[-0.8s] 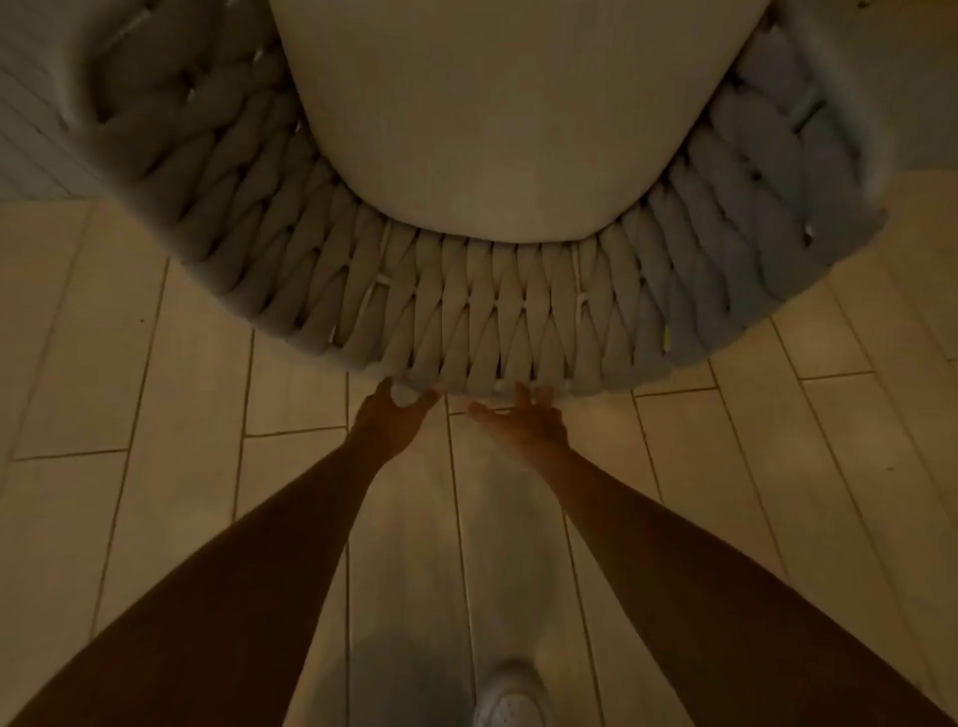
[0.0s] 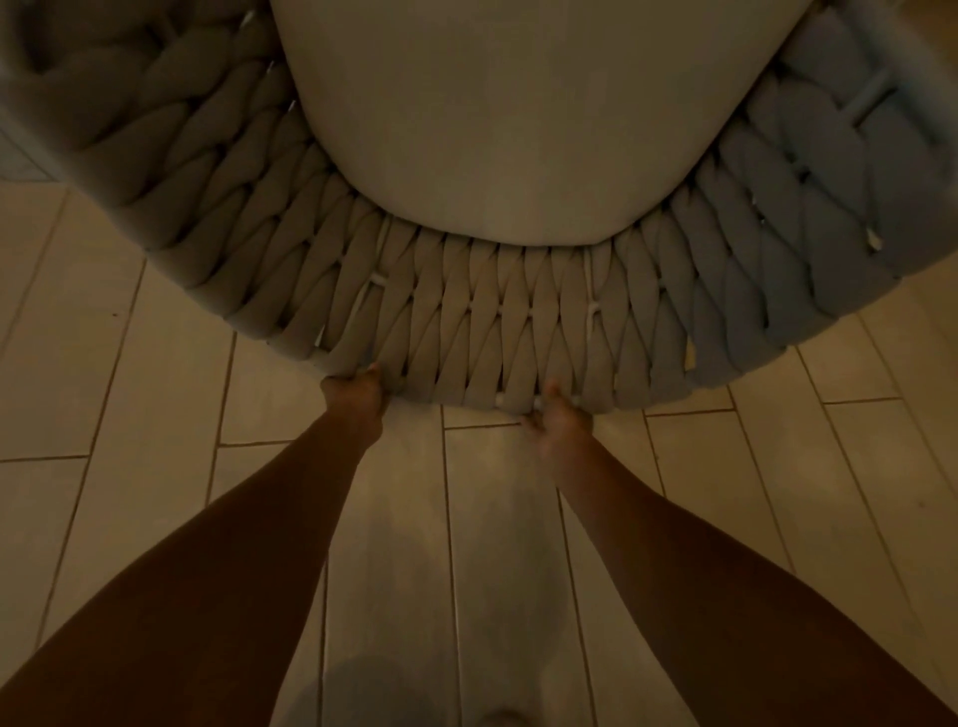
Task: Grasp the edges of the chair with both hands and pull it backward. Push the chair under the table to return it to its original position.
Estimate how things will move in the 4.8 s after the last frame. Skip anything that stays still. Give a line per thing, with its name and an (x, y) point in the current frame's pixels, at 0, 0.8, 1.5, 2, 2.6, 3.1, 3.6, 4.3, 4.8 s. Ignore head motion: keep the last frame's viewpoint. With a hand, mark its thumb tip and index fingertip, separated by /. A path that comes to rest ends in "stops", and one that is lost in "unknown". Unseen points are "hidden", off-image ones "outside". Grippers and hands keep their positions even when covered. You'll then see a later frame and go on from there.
gray woven chair with beige cushion: (516, 168) (510, 153) outside outside outside outside outside outside outside
left hand: (379, 367)/(364, 368) (374, 353)/(342, 353) (360, 320)/(305, 195) (405, 117)/(420, 14) outside outside outside outside outside
right hand: (543, 381)/(557, 397) (572, 363)/(590, 393) (681, 231)/(698, 280) (759, 11)/(780, 95) outside outside outside outside outside

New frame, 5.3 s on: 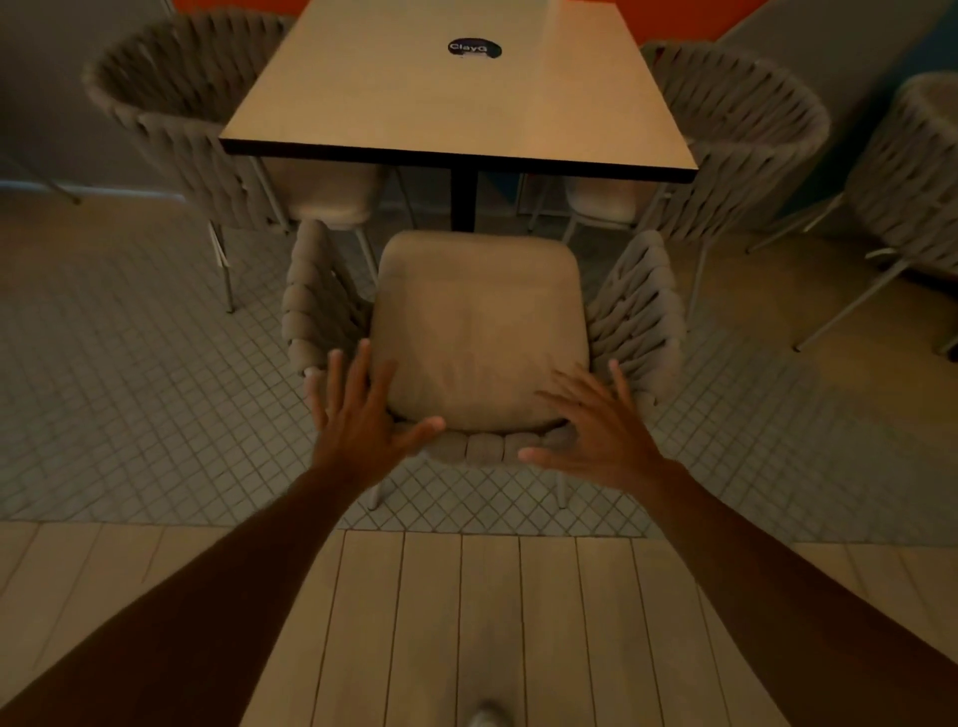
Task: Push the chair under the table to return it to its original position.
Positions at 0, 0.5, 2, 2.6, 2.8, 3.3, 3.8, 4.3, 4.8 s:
gray woven chair with beige cushion: (479, 348) (483, 347) (470, 284) (471, 287) (467, 280) (467, 271) (460, 265) (469, 263) (471, 267)
left hand: (444, 424)/(394, 357) (487, 463)/(436, 444) (464, 360)/(426, 355) (379, 321)/(314, 315) (371, 310)/(311, 299) (382, 299)/(319, 294) (371, 290)/(308, 282) (383, 290)/(321, 287) (383, 290)/(328, 285)
right hand: (522, 453)/(534, 391) (496, 458)/(540, 441) (480, 369)/(521, 356) (595, 312)/(631, 317) (587, 306)/(615, 308) (594, 300)/(618, 305) (582, 294)/(610, 300) (590, 292)/(616, 297) (594, 290)/(624, 300)

